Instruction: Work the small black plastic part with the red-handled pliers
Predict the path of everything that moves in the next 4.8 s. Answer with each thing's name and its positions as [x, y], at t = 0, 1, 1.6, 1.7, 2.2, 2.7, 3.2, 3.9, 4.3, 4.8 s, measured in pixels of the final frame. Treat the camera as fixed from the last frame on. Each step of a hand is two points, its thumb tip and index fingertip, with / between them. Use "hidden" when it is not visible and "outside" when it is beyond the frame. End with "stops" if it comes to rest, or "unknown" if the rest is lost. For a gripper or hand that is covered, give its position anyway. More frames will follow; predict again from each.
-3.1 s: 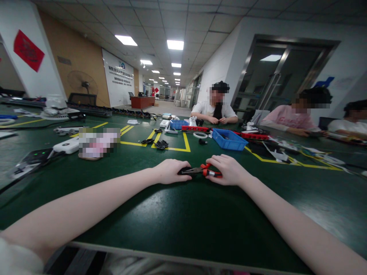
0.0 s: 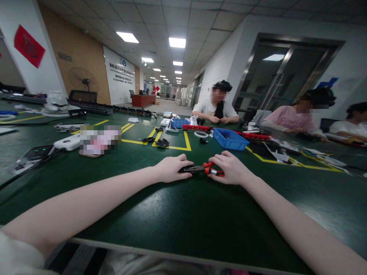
left hand: [191, 176]/[193, 164] [189, 173]/[187, 169] [188, 173]/[188, 169] stops

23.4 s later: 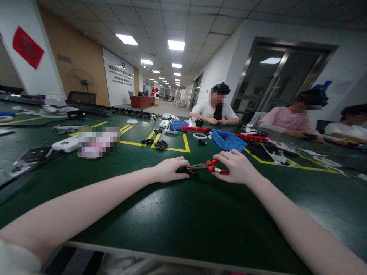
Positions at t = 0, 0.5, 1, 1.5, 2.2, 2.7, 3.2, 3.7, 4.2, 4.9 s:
red-handled pliers: [209, 166] [207, 167] [207, 169] [206, 169] [206, 170] [205, 169] [206, 170] [205, 170] [204, 169] [202, 168]
left hand: [189, 177]/[189, 171] [189, 177]/[189, 172] [189, 177]/[187, 173] [189, 176]/[187, 172] [189, 177]/[188, 172] [189, 177]/[187, 172] [189, 176]/[187, 172] [186, 169]/[187, 172] [187, 175]/[187, 172] [188, 175]/[186, 171]
right hand: [213, 171]/[213, 160] [212, 173]/[211, 161] [211, 174]/[211, 163] [210, 174]/[211, 163] [210, 175]/[210, 165] [209, 175]/[209, 166] [209, 175]/[208, 164] [209, 175]/[208, 165] [208, 174]/[207, 164] [205, 173]/[206, 161]

